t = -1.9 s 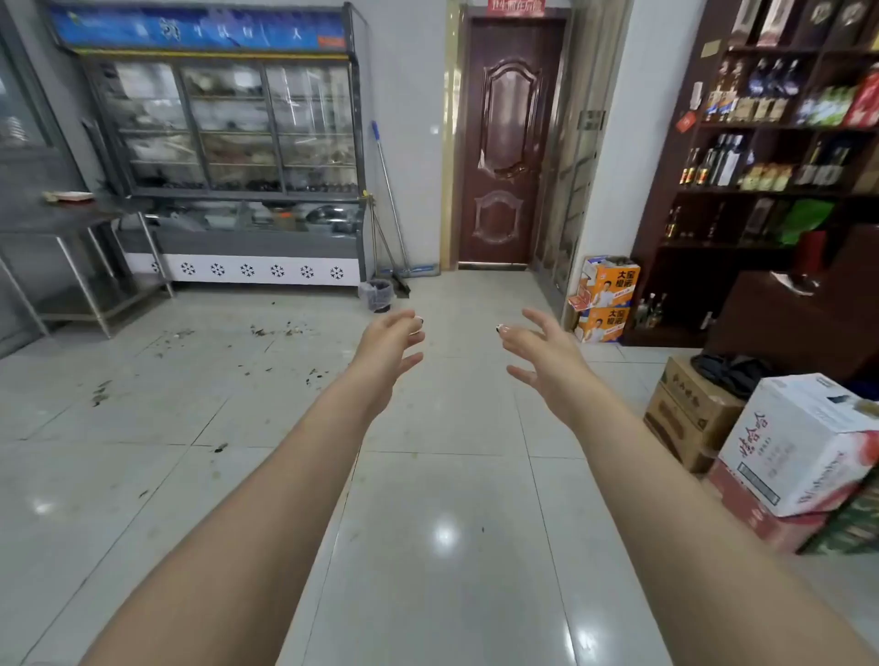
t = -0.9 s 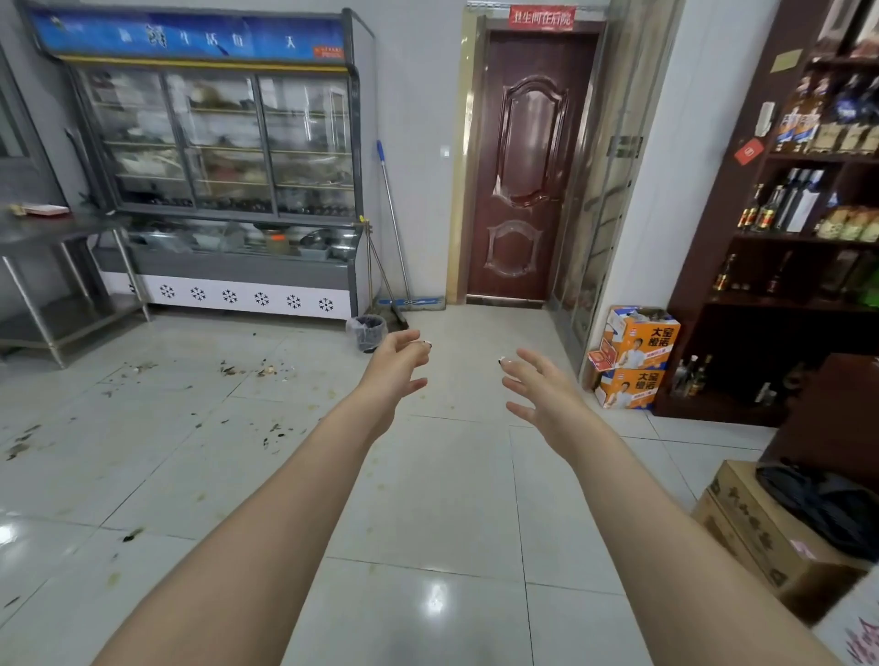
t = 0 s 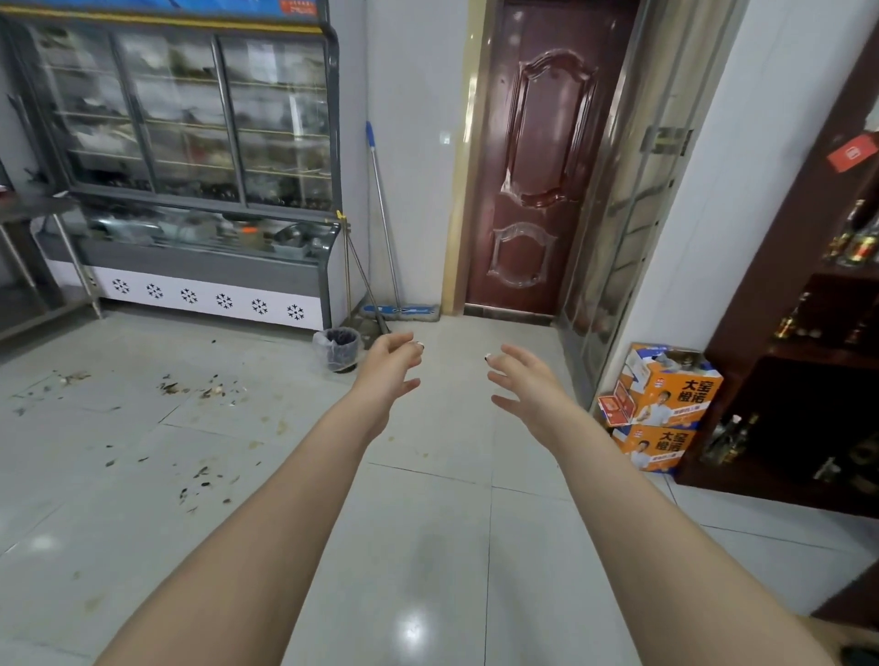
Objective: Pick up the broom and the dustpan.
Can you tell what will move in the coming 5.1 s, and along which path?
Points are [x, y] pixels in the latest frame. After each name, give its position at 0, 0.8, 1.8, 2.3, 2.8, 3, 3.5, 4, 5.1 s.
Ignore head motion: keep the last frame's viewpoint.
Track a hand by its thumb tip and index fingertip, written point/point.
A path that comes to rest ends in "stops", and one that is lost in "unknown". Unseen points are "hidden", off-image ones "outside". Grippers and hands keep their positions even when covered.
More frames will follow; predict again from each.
left hand: [416, 343]/[412, 333] [462, 245]/[458, 244] [446, 207]/[441, 208] [430, 200]/[426, 201] [414, 190]/[410, 191] [403, 191]/[400, 191] [374, 191]/[370, 192] [361, 202]/[357, 203] [344, 221]/[343, 222]
right hand: [485, 356]/[497, 344] [502, 246]/[506, 247] [472, 209]/[473, 212] [450, 200]/[450, 203] [429, 190]/[427, 193] [416, 190]/[414, 194] [384, 189]/[383, 192] [367, 201]/[365, 207] [343, 220]/[342, 222]

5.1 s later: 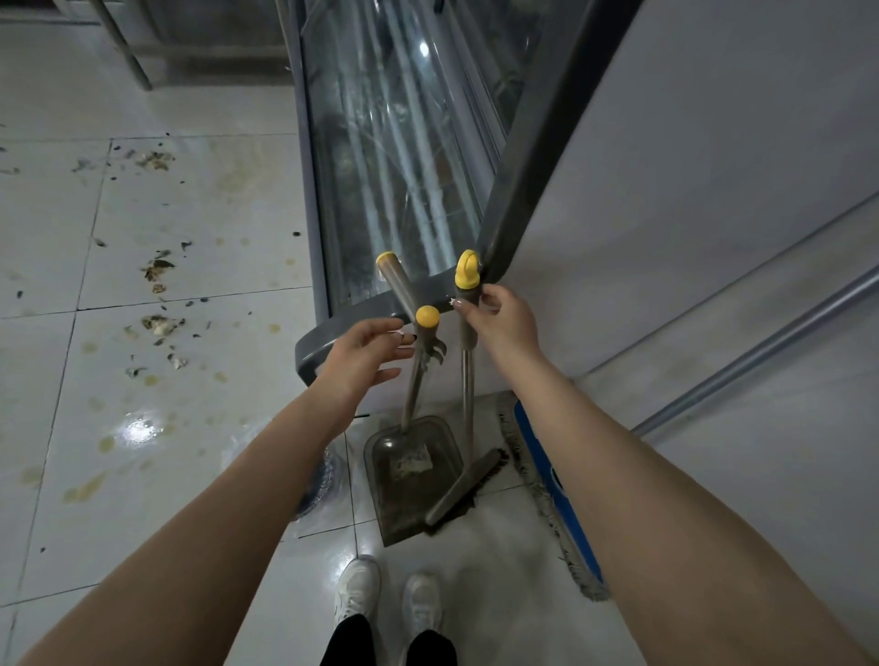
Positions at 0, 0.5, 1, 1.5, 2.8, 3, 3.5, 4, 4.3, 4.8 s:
broom with yellow-tipped handle: [468, 398] [467, 396] [480, 408] [490, 425] [532, 501] [549, 512] [561, 583] [542, 627] [508, 643] outside
long-handled gray dustpan: [413, 470] [413, 470] [413, 470] [407, 463] [415, 592] [448, 659] outside outside outside outside
left hand: [395, 332]/[401, 323] [392, 323]/[400, 314] [397, 315]/[403, 308] [408, 316]/[421, 277] [466, 443]/[434, 426] [488, 490]/[446, 499] [478, 642]/outside outside outside outside
right hand: [454, 299]/[473, 289] [447, 304]/[460, 309] [473, 321]/[486, 321] [494, 359]/[508, 348] [573, 463]/[578, 435] [600, 500]/[607, 483] outside/[636, 621] outside outside outside

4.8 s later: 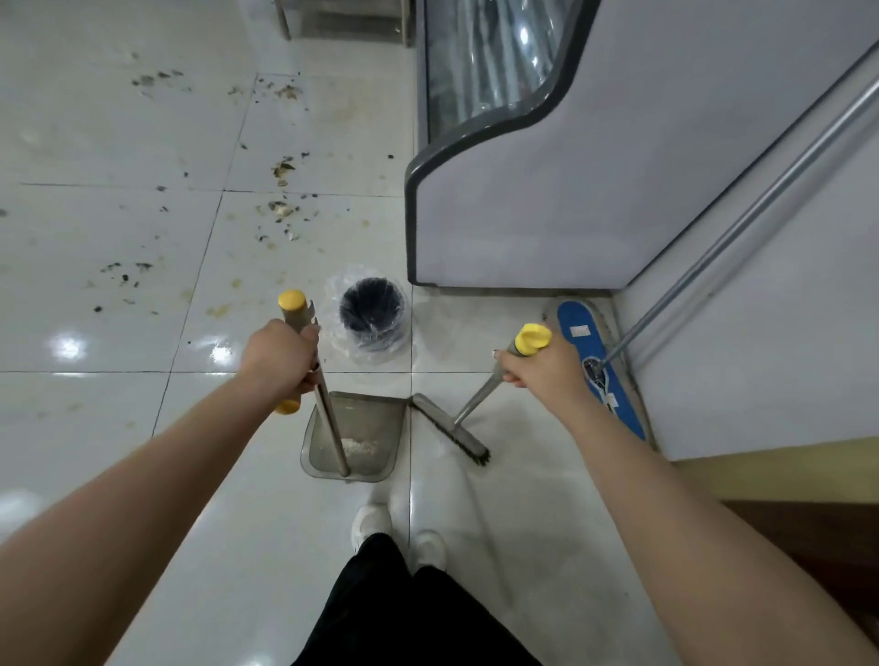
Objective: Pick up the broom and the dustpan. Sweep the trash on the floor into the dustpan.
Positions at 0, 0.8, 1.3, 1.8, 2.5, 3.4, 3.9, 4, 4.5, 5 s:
broom with yellow-tipped handle: [482, 393] [434, 426] [413, 448] [353, 455] outside outside outside outside outside outside
long-handled gray dustpan: [353, 435] [316, 444] [308, 460] [237, 521] outside outside outside outside outside outside
left hand: [308, 325]/[308, 357] [282, 342]/[282, 378] [291, 360]/[286, 388] [140, 379]/[124, 419] outside outside outside outside outside outside
right hand: [494, 352]/[516, 352] [452, 373]/[456, 388] [420, 433]/[424, 433] [363, 430]/[359, 429] outside outside outside outside outside outside

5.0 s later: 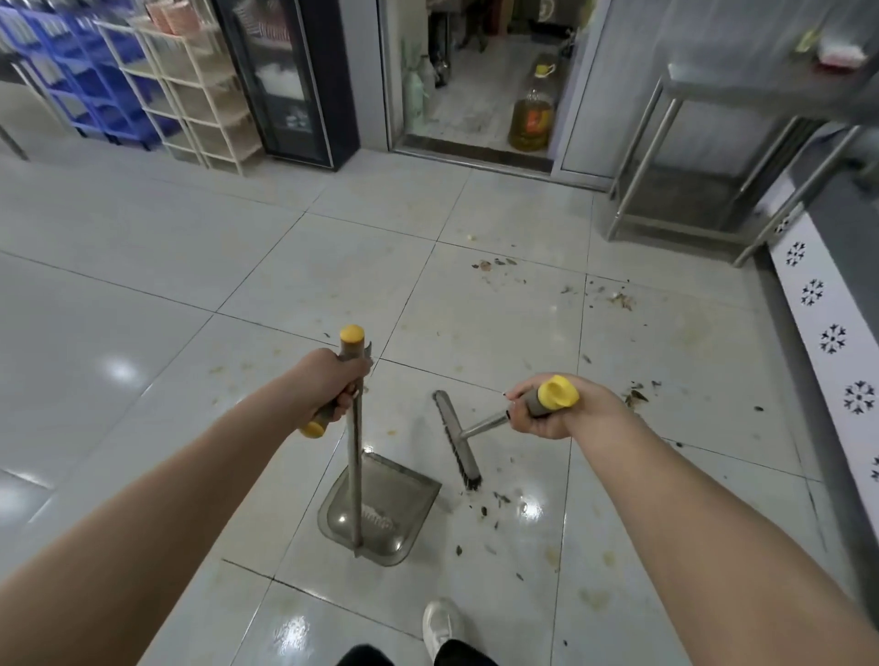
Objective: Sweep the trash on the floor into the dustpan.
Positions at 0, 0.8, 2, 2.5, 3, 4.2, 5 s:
broom with yellow-tipped handle: [489, 423] [493, 268] [514, 155] [505, 133] [510, 129] [525, 167] [520, 167]
long-handled gray dustpan: [376, 507] [394, 262] [453, 148] [450, 126] [469, 110] [478, 108] [489, 105]
cluster of food scraps: [493, 264] [493, 264] [493, 264] [493, 264] [493, 264] [492, 189] [515, 99]
left hand: [371, 361]/[352, 383] [420, 188]/[403, 193] [465, 106]/[456, 106] [458, 98]/[450, 99] [465, 90]/[461, 88] [484, 90]/[483, 88] [491, 89]/[488, 88]
right hand: [507, 401]/[515, 401] [503, 263]/[506, 259] [522, 155]/[525, 154] [509, 138]/[512, 135] [515, 136]/[518, 136] [539, 171]/[549, 176] [526, 176]/[534, 178]

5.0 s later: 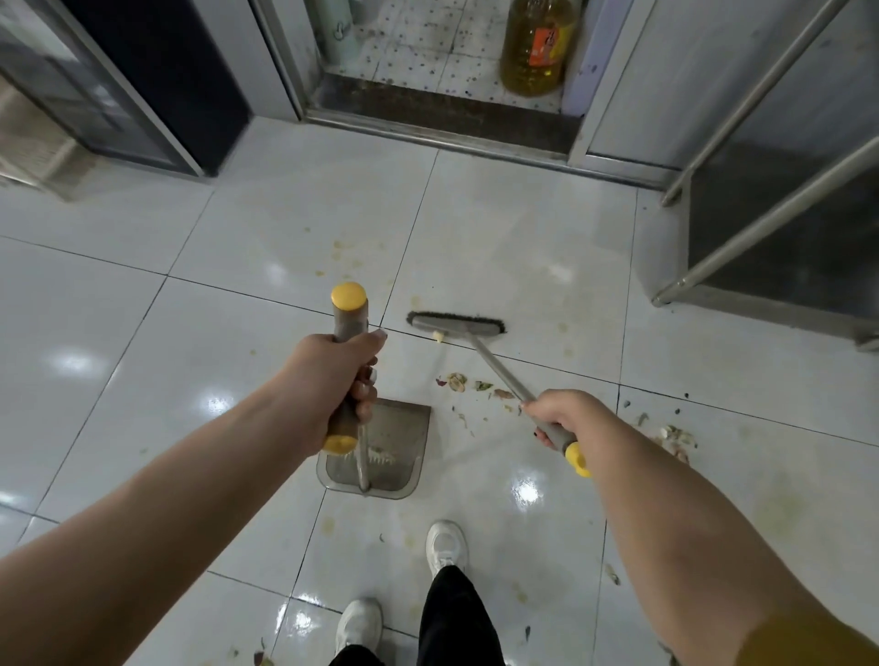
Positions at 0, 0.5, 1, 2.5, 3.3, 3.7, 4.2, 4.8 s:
broom with yellow-tipped handle: [504, 375] [549, 417] [533, 350] [499, 530] [825, 572] outside [846, 528] [813, 505]
long-handled gray dustpan: [374, 448] [389, 478] [429, 415] [344, 580] outside outside outside [823, 553]
cluster of food scraps: [470, 386] [491, 411] [508, 375] [436, 463] hidden hidden hidden hidden
cluster of food scraps: [674, 438] [674, 438] [674, 438] [674, 438] [674, 438] [674, 438] [672, 444] [691, 457]
left hand: [386, 335]/[372, 358] [433, 336]/[412, 372] [452, 300]/[439, 319] [422, 439]/[386, 463] [760, 523]/[742, 554] outside outside [870, 440]/[854, 454]
right hand: [518, 406]/[536, 425] [592, 457]/[624, 480] [546, 381]/[549, 388] [497, 544]/[510, 584] [818, 596]/[835, 639] [874, 529]/outside [847, 556]/[872, 591] [814, 537]/[820, 561]

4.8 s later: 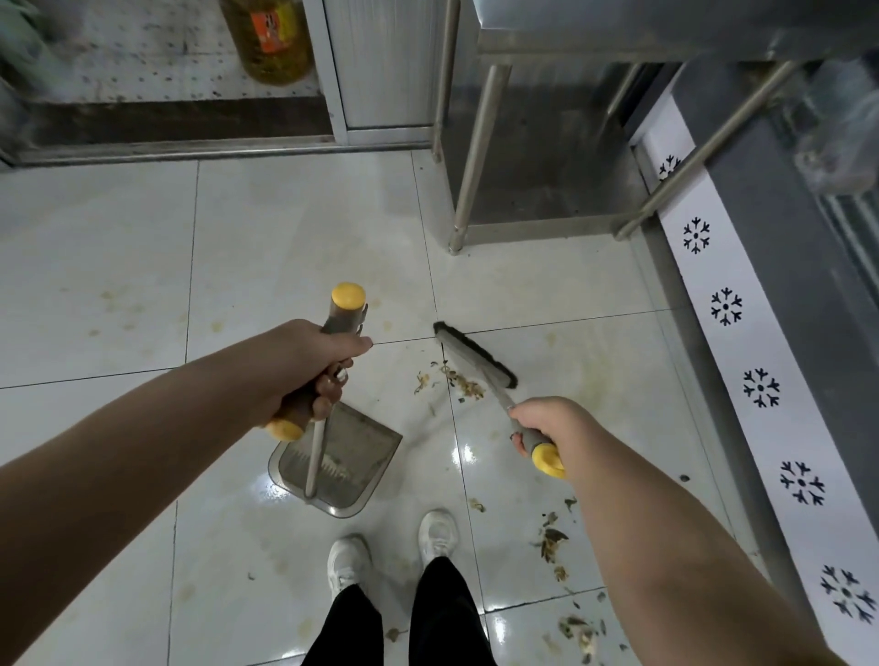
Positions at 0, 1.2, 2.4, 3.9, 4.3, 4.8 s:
broom with yellow-tipped handle: [500, 394] [538, 481] [515, 593] [839, 587] [864, 651] [854, 623]
long-handled gray dustpan: [335, 459] [387, 560] outside outside outside outside
cluster of food scraps: [461, 384] [436, 496] [442, 488] [459, 439] stops
left hand: [375, 345]/[342, 364] [442, 427]/[406, 450] [521, 540]/[483, 568] outside outside outside
right hand: [506, 420]/[511, 438] [535, 502]/[541, 517] [524, 598]/[531, 618] [848, 624]/[835, 643] outside [870, 656]/[853, 664]

